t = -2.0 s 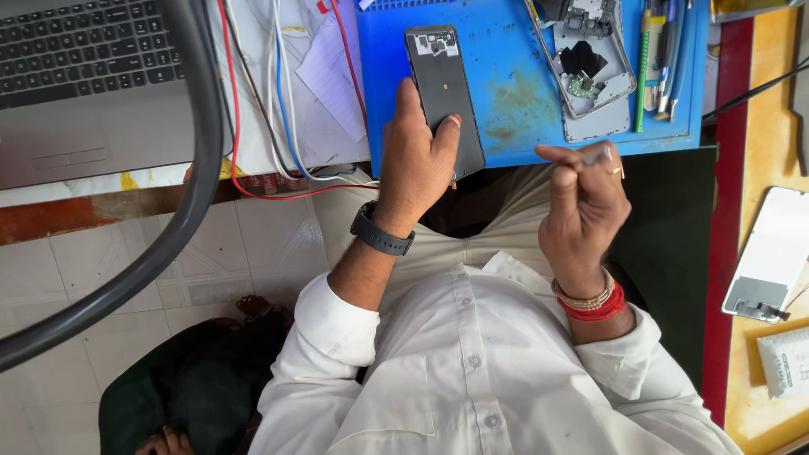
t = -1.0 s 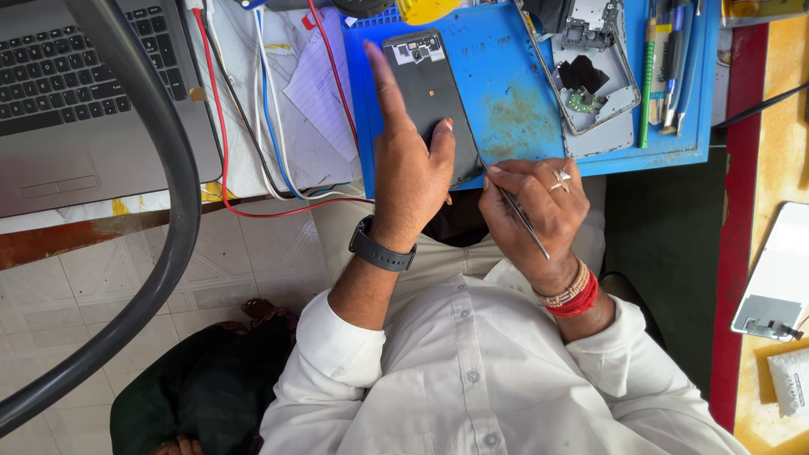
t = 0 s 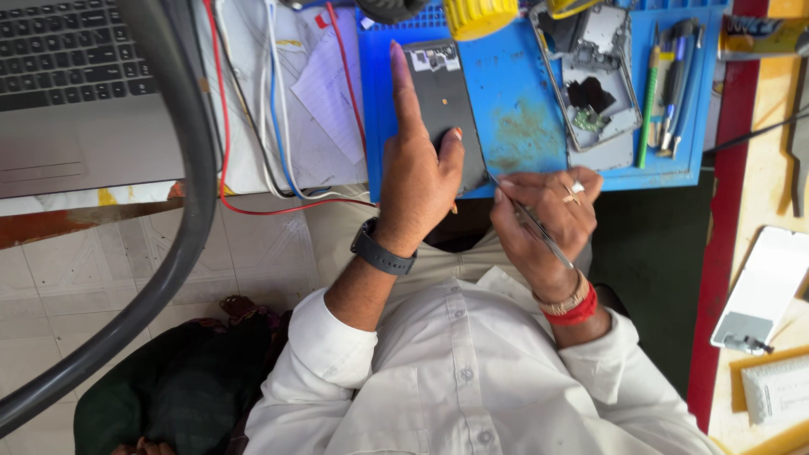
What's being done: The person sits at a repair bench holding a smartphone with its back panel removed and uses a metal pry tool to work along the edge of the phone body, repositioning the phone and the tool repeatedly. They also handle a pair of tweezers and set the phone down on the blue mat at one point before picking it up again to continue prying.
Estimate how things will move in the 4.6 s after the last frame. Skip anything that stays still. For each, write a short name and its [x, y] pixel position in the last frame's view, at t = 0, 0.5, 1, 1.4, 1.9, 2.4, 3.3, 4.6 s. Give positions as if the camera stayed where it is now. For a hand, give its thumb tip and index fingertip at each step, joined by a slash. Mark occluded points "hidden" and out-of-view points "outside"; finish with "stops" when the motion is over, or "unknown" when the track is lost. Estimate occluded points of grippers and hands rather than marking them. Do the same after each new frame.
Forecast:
metal tweezers: [531, 221] [528, 229] [529, 226] [529, 224] [524, 223] [528, 221] [532, 214] [559, 189]
left hand: [453, 133]/[385, 52] [457, 129]/[389, 53] [459, 125]/[392, 51] [464, 122]/[398, 44] [459, 124]/[393, 47] [461, 126]/[390, 48] [469, 134]/[398, 58] [471, 122]/[398, 45]
right hand: [501, 183]/[507, 184] [504, 194]/[512, 201] [505, 189]/[513, 196] [506, 188]/[514, 192] [503, 189]/[511, 194] [504, 181]/[510, 185] [505, 177]/[513, 183] [519, 164]/[527, 158]

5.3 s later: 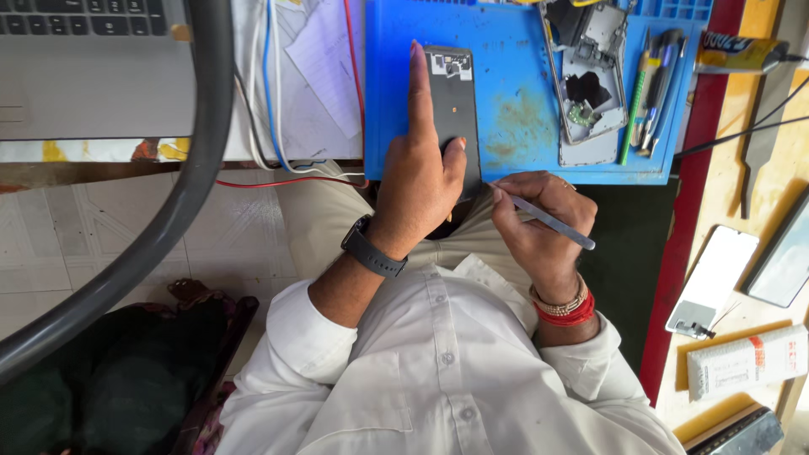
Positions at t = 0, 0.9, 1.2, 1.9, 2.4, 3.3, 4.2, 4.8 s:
metal tweezers: [540, 215] [535, 224] [510, 244] [500, 219] [505, 230] [507, 225] [537, 187] [522, 159]
left hand: [458, 143]/[405, 53] [451, 154]/[396, 71] [449, 152]/[393, 71] [452, 149]/[395, 68] [449, 150]/[397, 71] [454, 150]/[400, 66] [456, 148]/[401, 66] [456, 143]/[399, 57]
right hand: [498, 189]/[507, 186] [494, 194]/[501, 192] [485, 204]/[493, 206] [482, 186]/[488, 184] [485, 192]/[490, 195] [486, 185]/[492, 190] [496, 161]/[503, 157] [490, 133]/[498, 133]

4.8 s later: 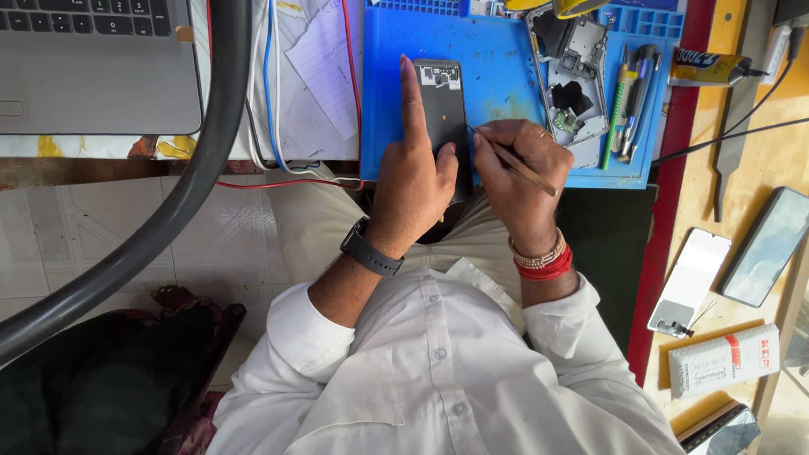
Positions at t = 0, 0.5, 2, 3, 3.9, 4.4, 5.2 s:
dark smartphone body without back panel: [440, 131] [440, 130] [441, 130] [437, 133] [436, 134] [435, 134] [432, 163]
metal tweezers: [512, 161] [509, 177] [508, 176] [502, 211] [499, 222] [497, 220] [498, 228]
left hand: [450, 146]/[396, 63] [448, 148]/[396, 66] [451, 147]/[396, 66] [444, 147]/[392, 70] [442, 151]/[391, 73] [442, 150]/[390, 72] [440, 176]/[375, 113]
right hand: [482, 137]/[489, 136] [479, 147]/[489, 147] [479, 140]/[487, 138] [476, 180]/[487, 180] [478, 187]/[485, 191] [476, 182]/[483, 185] [478, 190]/[485, 195]

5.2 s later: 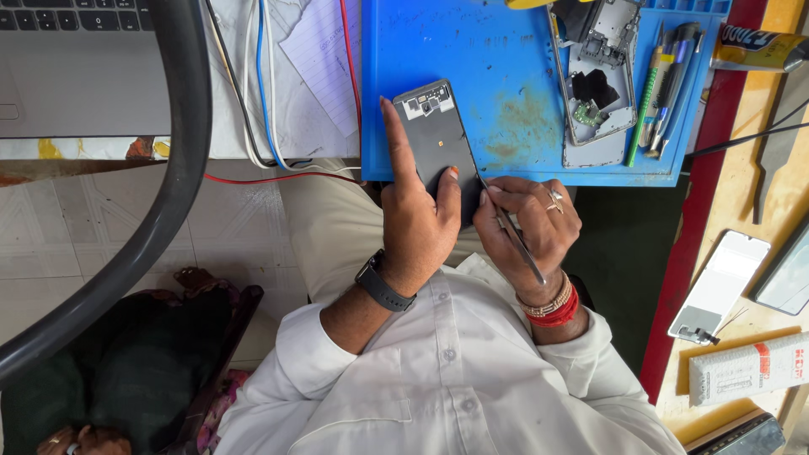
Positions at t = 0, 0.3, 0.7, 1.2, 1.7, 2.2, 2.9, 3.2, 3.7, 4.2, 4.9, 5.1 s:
metal tweezers: [511, 229] [518, 218] [530, 197] [536, 211] [548, 185] [512, 206] [503, 230] [505, 222] [506, 219] [518, 219] stops
right hand: [490, 187]/[498, 193] [485, 180]/[500, 183] [489, 167]/[500, 167] [493, 174]/[503, 172] [500, 162]/[505, 158] [486, 173]/[495, 173] [484, 193]/[486, 189] [481, 180]/[489, 182] [485, 179]/[493, 182] [491, 174]/[502, 179] [488, 179]/[497, 184] [489, 179]/[500, 186]

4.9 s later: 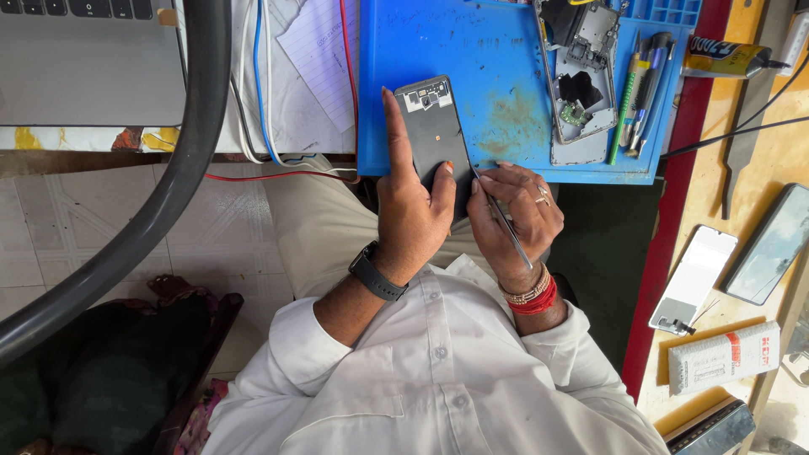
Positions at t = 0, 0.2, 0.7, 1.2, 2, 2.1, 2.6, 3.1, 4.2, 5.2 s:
metal tweezers: [503, 220] [503, 221] [503, 222] [504, 226] [520, 210] [521, 209] [520, 178] [511, 158] [525, 178] [518, 147]
right hand: [478, 179]/[487, 183] [478, 179]/[489, 185] [478, 181]/[490, 187] [478, 181]/[490, 190] [484, 173]/[495, 183] [483, 168]/[493, 177] [482, 148]/[490, 150] [475, 127]/[483, 131] [485, 150]/[490, 152] [475, 120]/[487, 122]

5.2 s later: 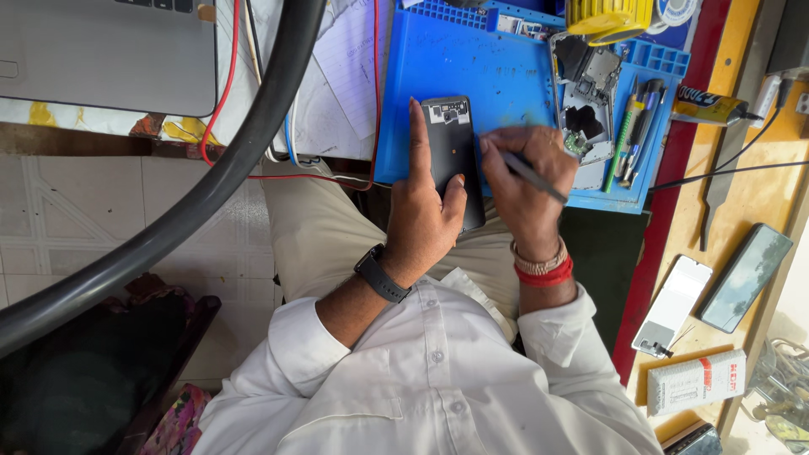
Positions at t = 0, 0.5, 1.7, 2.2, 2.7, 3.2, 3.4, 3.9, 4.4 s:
dark smartphone body without back panel: [451, 164] [451, 166] [451, 165] [451, 165] [450, 164] [457, 177] [462, 185] [464, 194] [464, 196]
metal tweezers: [523, 171] [502, 208] [503, 221] [509, 238] [526, 229] [556, 236] [537, 224] [527, 223] [522, 212]
left hand: [456, 179]/[406, 104] [455, 181]/[406, 104] [453, 176]/[407, 103] [454, 178]/[405, 103] [453, 176]/[405, 101] [456, 192]/[415, 110] [460, 201]/[416, 113] [461, 211]/[421, 129] [467, 216]/[435, 143]
right hand: [485, 143]/[496, 145] [479, 168]/[487, 169] [481, 179]/[488, 184] [483, 198]/[492, 205] [490, 186]/[500, 189] [548, 203]/[520, 185] [496, 210]/[488, 195] [491, 208]/[486, 213] [497, 190]/[493, 224]

